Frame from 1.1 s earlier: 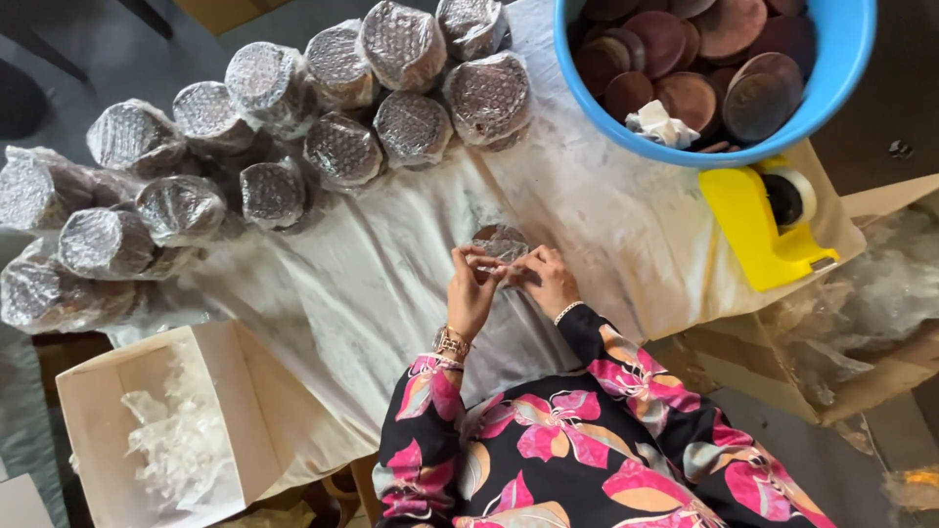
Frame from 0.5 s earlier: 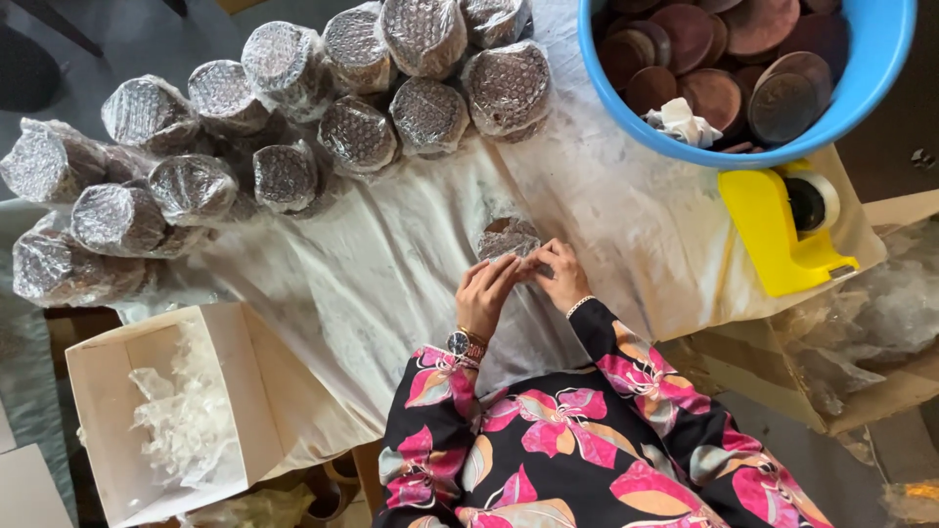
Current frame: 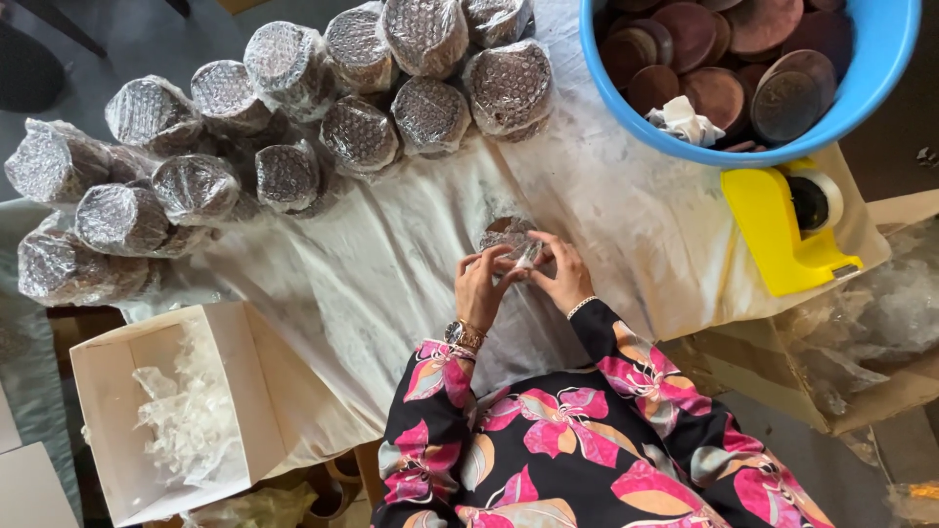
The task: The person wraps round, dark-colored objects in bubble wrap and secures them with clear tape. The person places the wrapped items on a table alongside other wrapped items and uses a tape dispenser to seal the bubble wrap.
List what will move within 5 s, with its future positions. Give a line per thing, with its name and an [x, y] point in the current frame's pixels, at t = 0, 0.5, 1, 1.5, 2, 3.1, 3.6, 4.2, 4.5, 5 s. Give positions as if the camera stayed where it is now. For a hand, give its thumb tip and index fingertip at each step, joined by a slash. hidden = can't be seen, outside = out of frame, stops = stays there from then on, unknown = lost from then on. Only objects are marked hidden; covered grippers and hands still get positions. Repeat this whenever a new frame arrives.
round brown disc in bubble wrap: [511, 243] [515, 245] [513, 245] [512, 245] [511, 245] [515, 253] [512, 253] [502, 261] [489, 255] [481, 253]
strip of clear tape: hidden hidden hidden hidden hidden hidden hidden [825, 257] [820, 274] [802, 295]
left hand: [522, 272]/[509, 248] [518, 266]/[493, 251] [516, 264]/[496, 257] [515, 262]/[466, 240] [514, 259]/[463, 239] [524, 260]/[467, 241] [524, 258]/[467, 242] [510, 268]/[462, 250] [499, 260]/[447, 245] [490, 258]/[441, 239]
right hand: [529, 274]/[532, 238] [531, 272]/[531, 260] [523, 264]/[530, 261] [522, 259]/[534, 259] [523, 259]/[562, 222] [786, 238]/[794, 242] [853, 249]/[863, 256] [832, 266]/[836, 263] [836, 269]/[865, 264] [819, 302]/[843, 302]

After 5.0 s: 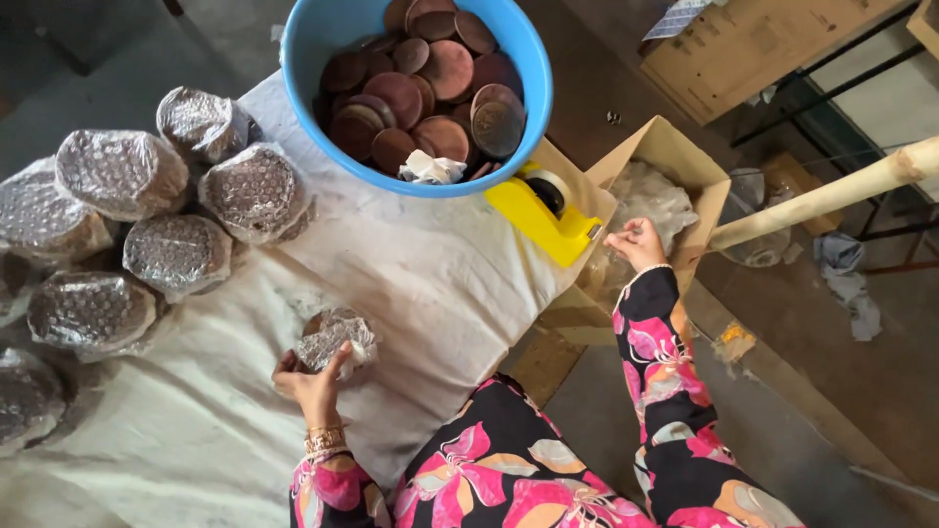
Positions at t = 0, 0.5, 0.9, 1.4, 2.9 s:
round brown disc in bubble wrap: [335, 342] [334, 347] [340, 340] [331, 324] [336, 318]
left hand: [344, 343]/[288, 351] [346, 346]/[292, 353] [350, 340]/[296, 349] [355, 322]/[299, 338] [359, 317]/[310, 324]
right hand: [612, 234]/[625, 225] [598, 236]/[612, 226] [646, 192]/[668, 193] [348, 328]/[335, 309] [356, 346]/[333, 335]

